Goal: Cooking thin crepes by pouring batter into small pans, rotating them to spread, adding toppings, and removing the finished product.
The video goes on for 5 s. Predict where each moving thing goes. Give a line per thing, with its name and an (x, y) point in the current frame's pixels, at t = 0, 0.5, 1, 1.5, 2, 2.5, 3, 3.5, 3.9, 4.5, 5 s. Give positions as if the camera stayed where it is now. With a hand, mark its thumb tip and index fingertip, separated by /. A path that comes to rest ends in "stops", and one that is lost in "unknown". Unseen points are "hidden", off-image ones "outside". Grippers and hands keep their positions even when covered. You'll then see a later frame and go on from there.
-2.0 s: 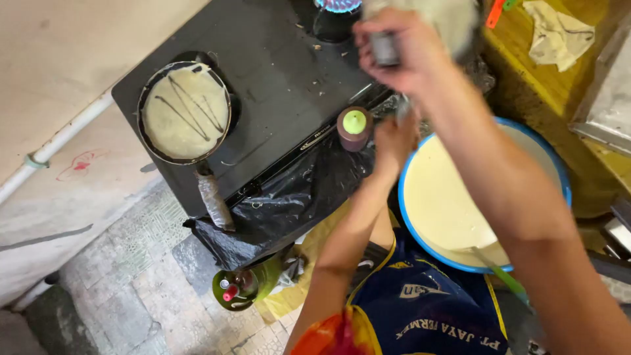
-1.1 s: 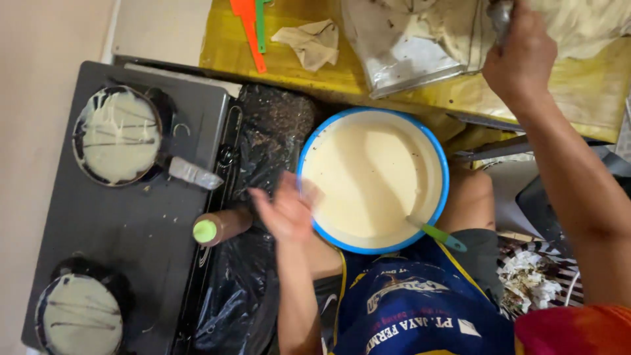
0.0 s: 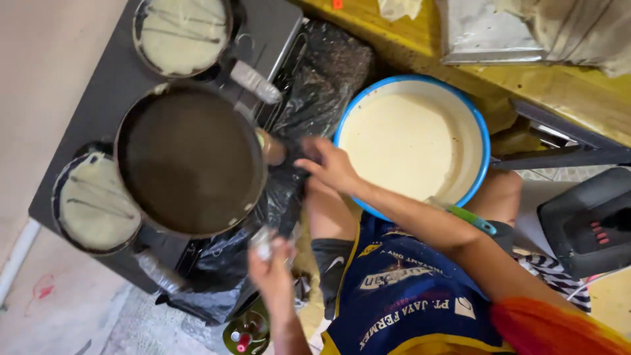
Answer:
small black frying pan with wrapped handle: (190, 160) (275, 177) (432, 174) (396, 159) (200, 203) (388, 168) (399, 151) (394, 136) (367, 131) (414, 124) (429, 157)
chocolate sauce squeeze bottle with green cap: (271, 150) (381, 118) (467, 196) (481, 167) (274, 134) stops
ladle with green handle: (461, 213) (461, 213) (461, 213) (461, 213) (461, 213) (462, 203) (509, 180) (453, 168) (450, 138) (442, 164) (464, 149)
left hand: (279, 241)/(271, 233) (312, 256)/(307, 264) (406, 237)/(391, 247) (378, 237)/(368, 244) (294, 279)/(286, 281) (370, 242)/(356, 248) (363, 208)/(338, 213) (366, 187)/(361, 204) (348, 194)/(356, 207) (390, 191)/(390, 206) (396, 214)/(384, 220)
right hand: (297, 164)/(305, 146) (373, 117)/(397, 83) (459, 222)/(479, 193) (457, 167)/(486, 144) (260, 152)/(272, 117) (478, 211)/(488, 211) (570, 206)/(562, 180) (523, 184)/(503, 172) (515, 161)/(500, 146) (514, 193)/(490, 176) (513, 201)/(508, 171)

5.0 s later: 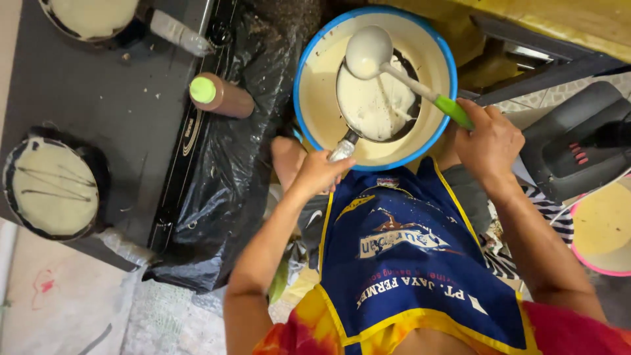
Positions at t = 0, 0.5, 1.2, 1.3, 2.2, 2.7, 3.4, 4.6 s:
small black frying pan with wrapped handle: (379, 96) (389, 80) (383, 95) (376, 100) (341, 98) (115, 157) (60, 186) (61, 187)
small black frying pan with wrapped handle: (52, 187) (52, 187) (52, 187) (52, 187) (52, 187) (14, 210) outside hidden
ladle with green handle: (409, 81) (439, 50) (429, 130) (416, 138) hidden hidden (427, 152) (427, 152)
left hand: (353, 161)/(342, 169) (355, 166)/(351, 175) (306, 171)/(302, 171) (317, 160)/(307, 166) (292, 174)/(298, 177) (158, 212)/(172, 214) (102, 251)/(126, 223) (271, 178)/(275, 164)
right hand: (469, 130)/(463, 99) (495, 118)/(496, 82) (462, 152)/(468, 147) (443, 154)/(439, 140) (172, 226)/(179, 215) (57, 232)/(58, 238) (490, 32)/(483, 27) unknown

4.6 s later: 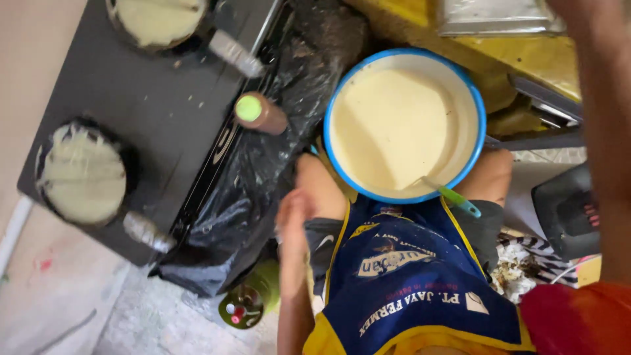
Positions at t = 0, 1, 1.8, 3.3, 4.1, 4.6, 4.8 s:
small black frying pan with wrapped handle: hidden (241, 169) (401, 155) (376, 143) (367, 112) (367, 113) (370, 101)
chocolate sauce squeeze bottle with green cap: (261, 113) (342, 114) (452, 177) (256, 129) stops
ladle with green handle: (446, 193) (446, 193) (446, 193) (473, 152) (431, 131) (422, 123) (430, 144)
left hand: (297, 202)/(301, 188) (283, 253)/(288, 275) (373, 226)/(363, 241) (343, 211)/(327, 221) (341, 174)/(340, 191) (360, 197)/(367, 208) (374, 186)/(375, 198)

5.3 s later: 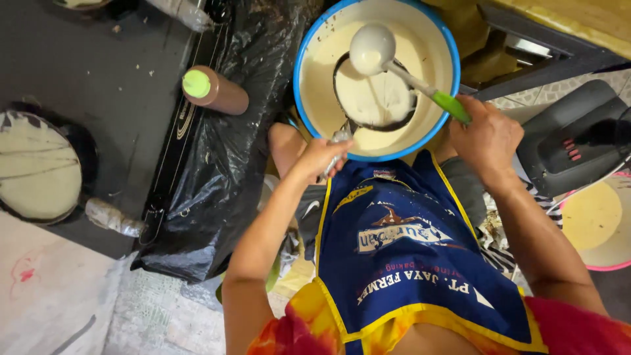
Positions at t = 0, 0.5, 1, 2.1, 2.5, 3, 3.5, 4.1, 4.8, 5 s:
small black frying pan with wrapped handle: (84, 4) (84, 4) (84, 4) (84, 4) (84, 4) outside outside outside outside (103, 116)
small black frying pan with wrapped handle: (375, 91) (385, 81) (348, 71) (348, 72) (341, 85) outside outside outside outside outside
ladle with green handle: (412, 81) (434, 68) (450, 75) (409, 148) (422, 152) stops
left hand: (351, 142)/(345, 157) (354, 162)/(349, 170) (323, 149)/(307, 159) (318, 149)/(311, 159) (328, 152)/(318, 159) (231, 34)/(253, 60) (174, 4)/(188, 8) (149, 26)/(174, 6) (334, 120)/(300, 91) (261, 194)/(244, 183)
right hand: (460, 120)/(462, 95) (481, 122)/(487, 93) (493, 120)/(497, 98) (376, 127)/(382, 118) (180, 3)/outside outside (506, 26)/(472, 31) outside (316, 77)/(311, 88) (243, 122)/(254, 127)

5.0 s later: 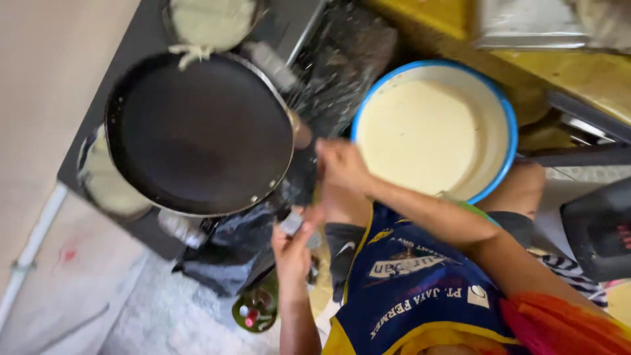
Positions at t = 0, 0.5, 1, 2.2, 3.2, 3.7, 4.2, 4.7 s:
small black frying pan with wrapped handle: (199, 134) (281, 166) (442, 167) (288, 149) (459, 140) (418, 130) (406, 138) (416, 127)
chocolate sauce squeeze bottle with green cap: (300, 133) (363, 132) (485, 198) hidden (294, 104) stops
ladle with green handle: (463, 205) (463, 205) (463, 205) (463, 205) (463, 205) (462, 197) (510, 161) (487, 157)
left hand: (316, 224)/(301, 211) (321, 246)/(314, 250) (414, 232)/(398, 237) (322, 242)/(313, 256) (412, 228)/(403, 229) (392, 215)/(380, 221) (373, 207)/(351, 217) (378, 178)/(368, 190)
right hand: (313, 156)/(320, 162) (337, 141)/(361, 110) (470, 211)/(488, 187) (355, 112)/(352, 84) (578, 305)/(591, 293) (466, 211)/(481, 189) (554, 183)/(549, 185) (555, 192)/(553, 164)

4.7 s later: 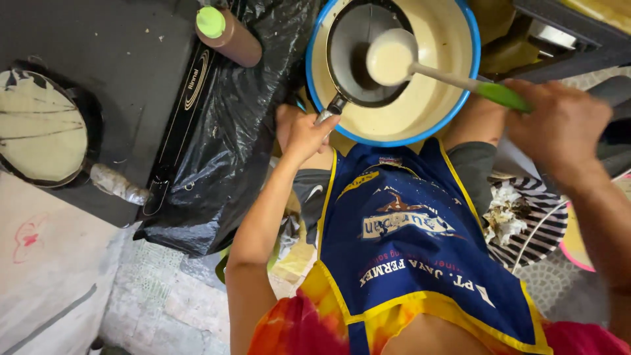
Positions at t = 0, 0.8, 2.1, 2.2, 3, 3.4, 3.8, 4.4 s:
small black frying pan with wrapped handle: (37, 126) (37, 126) (37, 126) (37, 126) (37, 126) (37, 126) (37, 126) (98, 145)
small black frying pan with wrapped handle: (370, 52) (351, 34) (430, 57) (412, 54) (393, 69) (363, 64) (351, 65) (116, 90)
ladle with green handle: (446, 77) (417, 39) (454, 49) (465, 45) (427, 129) (421, 133) hidden hidden
left hand: (337, 117)/(328, 132) (361, 128)/(362, 137) (377, 141)/(371, 150) (367, 137)/(361, 145) (335, 133)/(325, 139) (324, 136)/(322, 140) (324, 139)/(325, 145) (188, 178)/(199, 191)
right hand: (515, 107)/(513, 76) (501, 82)/(482, 62) (497, 100)/(509, 74) (502, 98)/(516, 72) (432, 139)/(438, 130) (421, 143)/(430, 134) (237, 186)/(210, 162) (22, 190)/(29, 195)

